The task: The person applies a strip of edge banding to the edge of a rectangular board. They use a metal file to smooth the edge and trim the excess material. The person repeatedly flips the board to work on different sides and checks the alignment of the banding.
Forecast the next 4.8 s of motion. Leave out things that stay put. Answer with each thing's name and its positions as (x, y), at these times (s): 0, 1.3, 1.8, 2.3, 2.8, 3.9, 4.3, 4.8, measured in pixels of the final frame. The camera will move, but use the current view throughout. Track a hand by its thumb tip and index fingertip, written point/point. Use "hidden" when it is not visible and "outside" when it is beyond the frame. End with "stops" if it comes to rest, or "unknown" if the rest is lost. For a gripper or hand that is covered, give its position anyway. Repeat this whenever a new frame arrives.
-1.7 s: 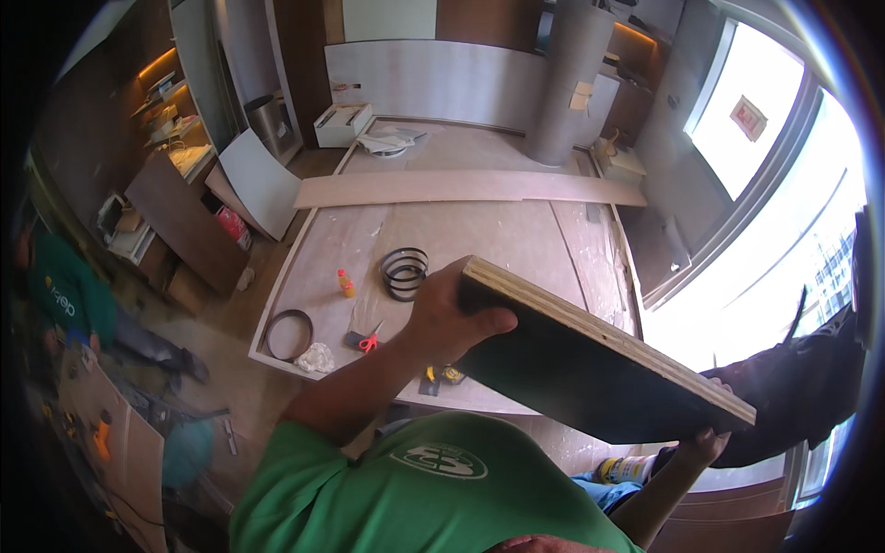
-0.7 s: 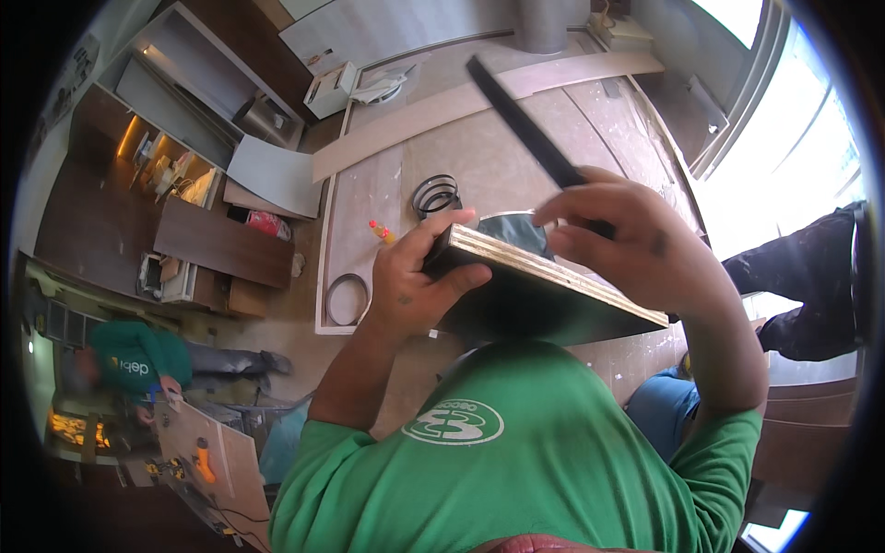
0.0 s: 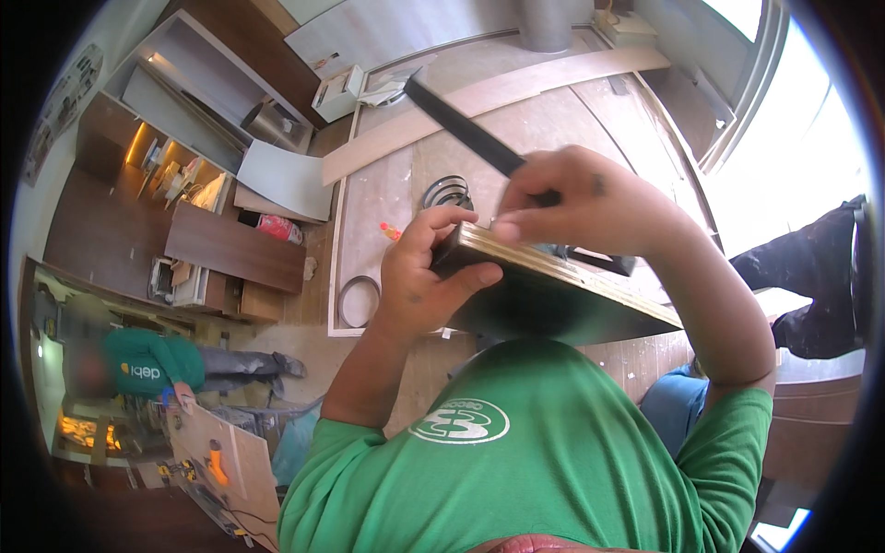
black laminated plywood board: (553, 294) (498, 242) (499, 251) (512, 248) (512, 241) (541, 258) (543, 267) (499, 278)
black edge banding strip: (539, 187) (508, 150) (510, 150) (518, 142) (521, 139) (578, 169) (712, 169) (802, 134)
left hand: (499, 269)/(470, 209) (441, 192)/(379, 149) (436, 181)/(378, 133) (434, 173)/(379, 129) (444, 177)/(400, 136) (521, 264)/(512, 233) (510, 284)/(499, 258) (457, 291)/(448, 273)
right hand: (504, 245)/(517, 225) (499, 227)/(544, 207) (493, 219)/(530, 202) (494, 210)/(539, 194) (504, 208)/(544, 194) (567, 236)/(567, 208) (750, 102)/(756, 81) (791, 162)/(777, 142)

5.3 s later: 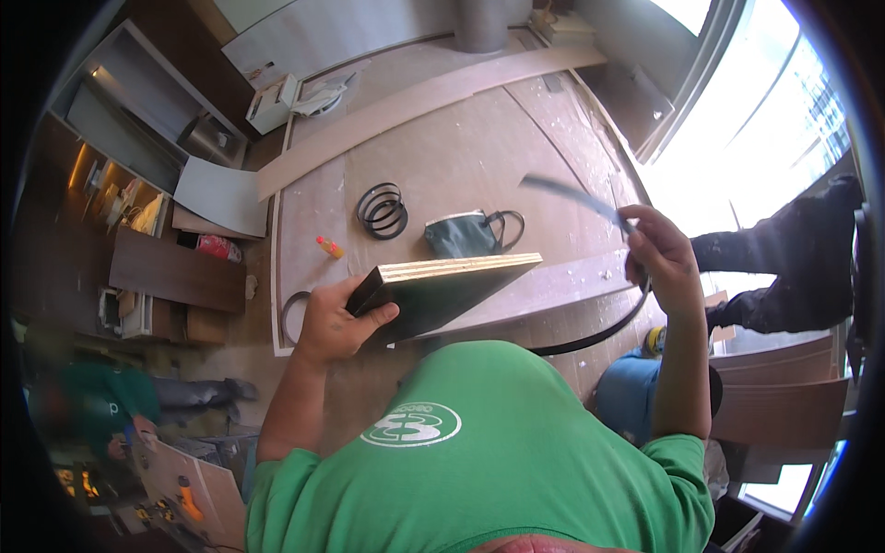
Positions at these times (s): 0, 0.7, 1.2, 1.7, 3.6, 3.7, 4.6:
black laminated plywood board: (440, 293) (471, 298) (458, 308) (454, 316) (464, 303) (465, 303) (461, 296)
black edge banding strip: (644, 283) (585, 277) (545, 311) (524, 312) (520, 299) (521, 298) (520, 287)
left hand: (396, 307)/(387, 286) (427, 315)/(424, 286) (430, 323)/(431, 296) (429, 331)/(431, 306) (442, 322)/(445, 296) (442, 321)/(445, 295) (443, 306)/(445, 283)
right hand: (635, 232)/(627, 210) (581, 285)/(573, 258) (528, 329)/(517, 295) (499, 332)/(487, 297) (503, 317)/(484, 281) (503, 317)/(483, 281) (502, 296)/(481, 262)

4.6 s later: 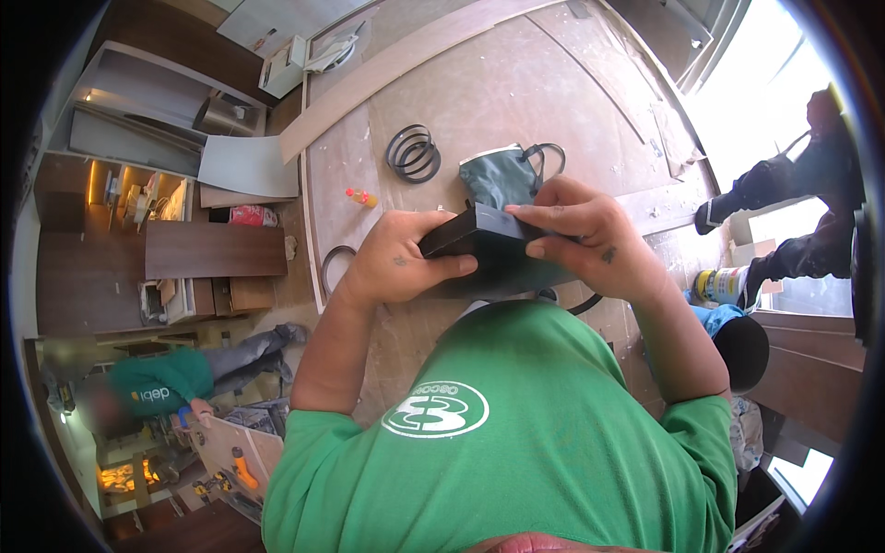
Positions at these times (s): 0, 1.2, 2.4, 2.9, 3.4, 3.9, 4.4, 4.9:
black laminated plywood board: (491, 254) (473, 243) (463, 181) (476, 178) (349, 226) (323, 337) (335, 290) (372, 251)
black edge banding strip: (560, 242) (618, 290) (703, 111) (727, 131) (612, 97) (542, 131) (474, 159) (493, 201)
left hand: (472, 266)/(473, 238) (436, 254)/(428, 233) (336, 193)/(311, 149) (334, 192)/(279, 125) (244, 297)/(228, 264) (274, 366)/(270, 362) (314, 312)/(311, 309) (356, 284)/(349, 272)
right hand: (540, 252)/(512, 214) (667, 195)/(666, 194) (668, 97)/(644, 86) (700, 115)/(674, 96) (618, 38)/(587, 47) (487, 39)/(490, 62) (534, 150)/(522, 150) (554, 248)/(553, 256)

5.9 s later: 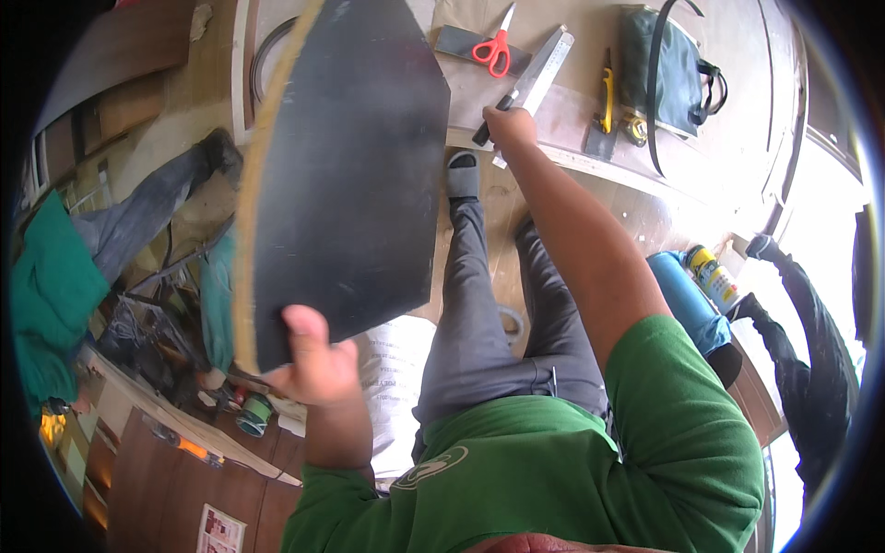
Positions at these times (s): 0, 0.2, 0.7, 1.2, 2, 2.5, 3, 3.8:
black laminated plywood board: (346, 173) (321, 180) (391, 210) (616, 226) (716, 240) (691, 245) (663, 267) (661, 263)
metal file with black handle: (523, 86) (534, 96) (673, 213) (692, 272) (758, 363) (753, 470) (713, 497) (710, 512)
left hand: (287, 318)/(242, 283) (172, 291)/(190, 252) (180, 281)/(213, 236) (575, 310)/(545, 258) (677, 304)/(714, 252) (668, 299)/(702, 258) (693, 310)/(722, 273) (698, 304)/(721, 265)
right hand: (488, 113)/(493, 126) (503, 130)/(507, 145) (608, 234)/(602, 240) (627, 292)/(628, 304) (702, 364)/(702, 347) (695, 426)/(717, 380) (677, 455)/(705, 422) (686, 466)/(714, 439)

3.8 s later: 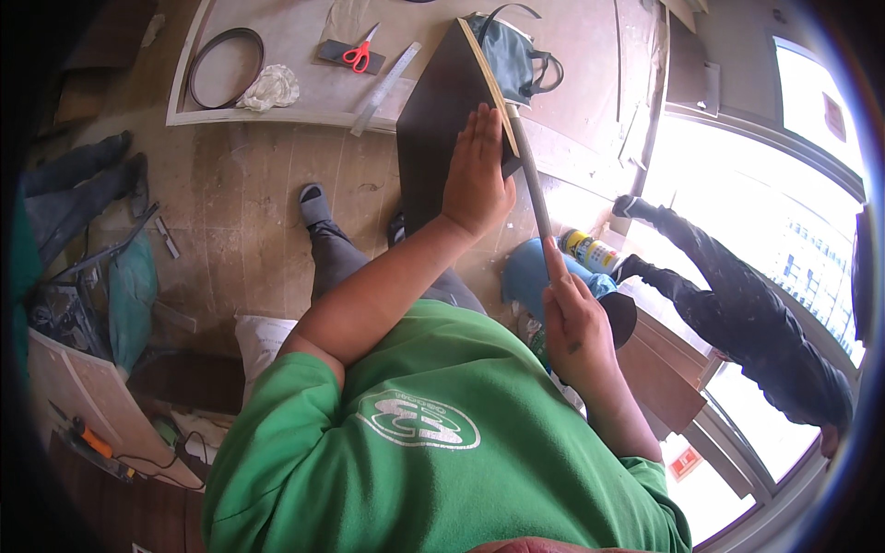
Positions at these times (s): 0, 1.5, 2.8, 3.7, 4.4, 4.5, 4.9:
black laminated plywood board: (449, 127) (448, 131) (453, 129) (461, 119) (458, 126) (462, 123) (469, 115)
metal file with black handle: (536, 200) (519, 198) (509, 195) (491, 93) (467, 76) (475, 74) (480, 67)
left hand: (503, 165)/(494, 111) (500, 180)/(492, 126) (489, 181)/(484, 130) (460, 194)/(460, 134) (443, 213)/(476, 211) (448, 208)/(483, 188) (447, 176)/(475, 151)
right hand: (553, 299)/(554, 239) (530, 292)/(535, 236) (522, 287)/(527, 229) (486, 167)/(472, 116) (465, 162)/(456, 116) (463, 157)/(457, 111) (465, 149)/(460, 103)

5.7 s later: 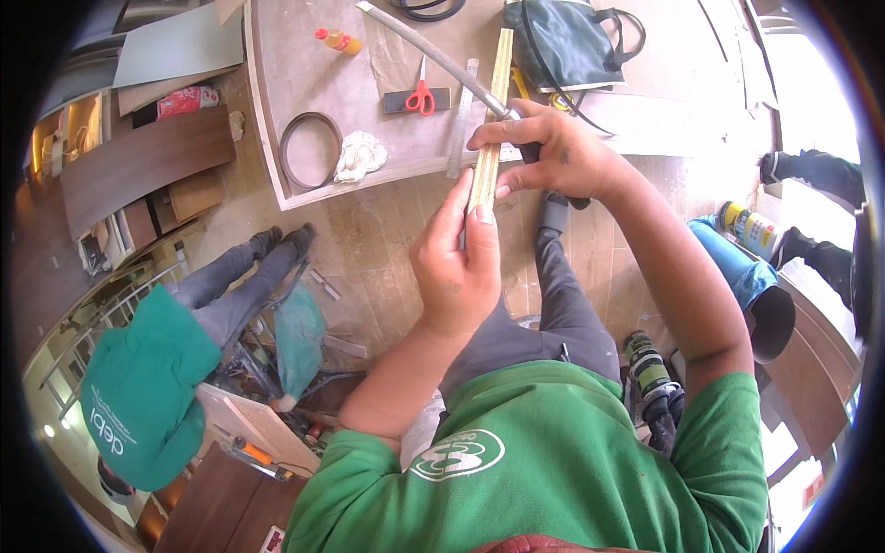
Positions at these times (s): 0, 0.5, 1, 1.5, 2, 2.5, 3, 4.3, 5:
black laminated plywood board: (487, 149) (482, 145) (483, 149) (485, 148) (484, 148) (488, 159) (489, 174) (476, 178) (470, 189)
metal file with black handle: (480, 88) (475, 85) (479, 86) (482, 86) (481, 86) (479, 87) (479, 90) (595, 148) (567, 195)
left hand: (483, 211)/(467, 170) (458, 200)/(458, 157) (410, 196)/(454, 165) (437, 202)/(459, 164) (494, 204)/(464, 161) (456, 210)/(463, 167) (397, 218)/(419, 218) (497, 215)/(473, 167) (495, 208)/(471, 160)
right hand: (505, 198)/(478, 143) (494, 194)/(470, 136) (495, 192)/(472, 135) (495, 191)/(472, 134) (496, 188)/(477, 136) (498, 197)/(479, 141) (504, 205)/(481, 148) (648, 254)/(629, 189) (660, 281)/(604, 234)

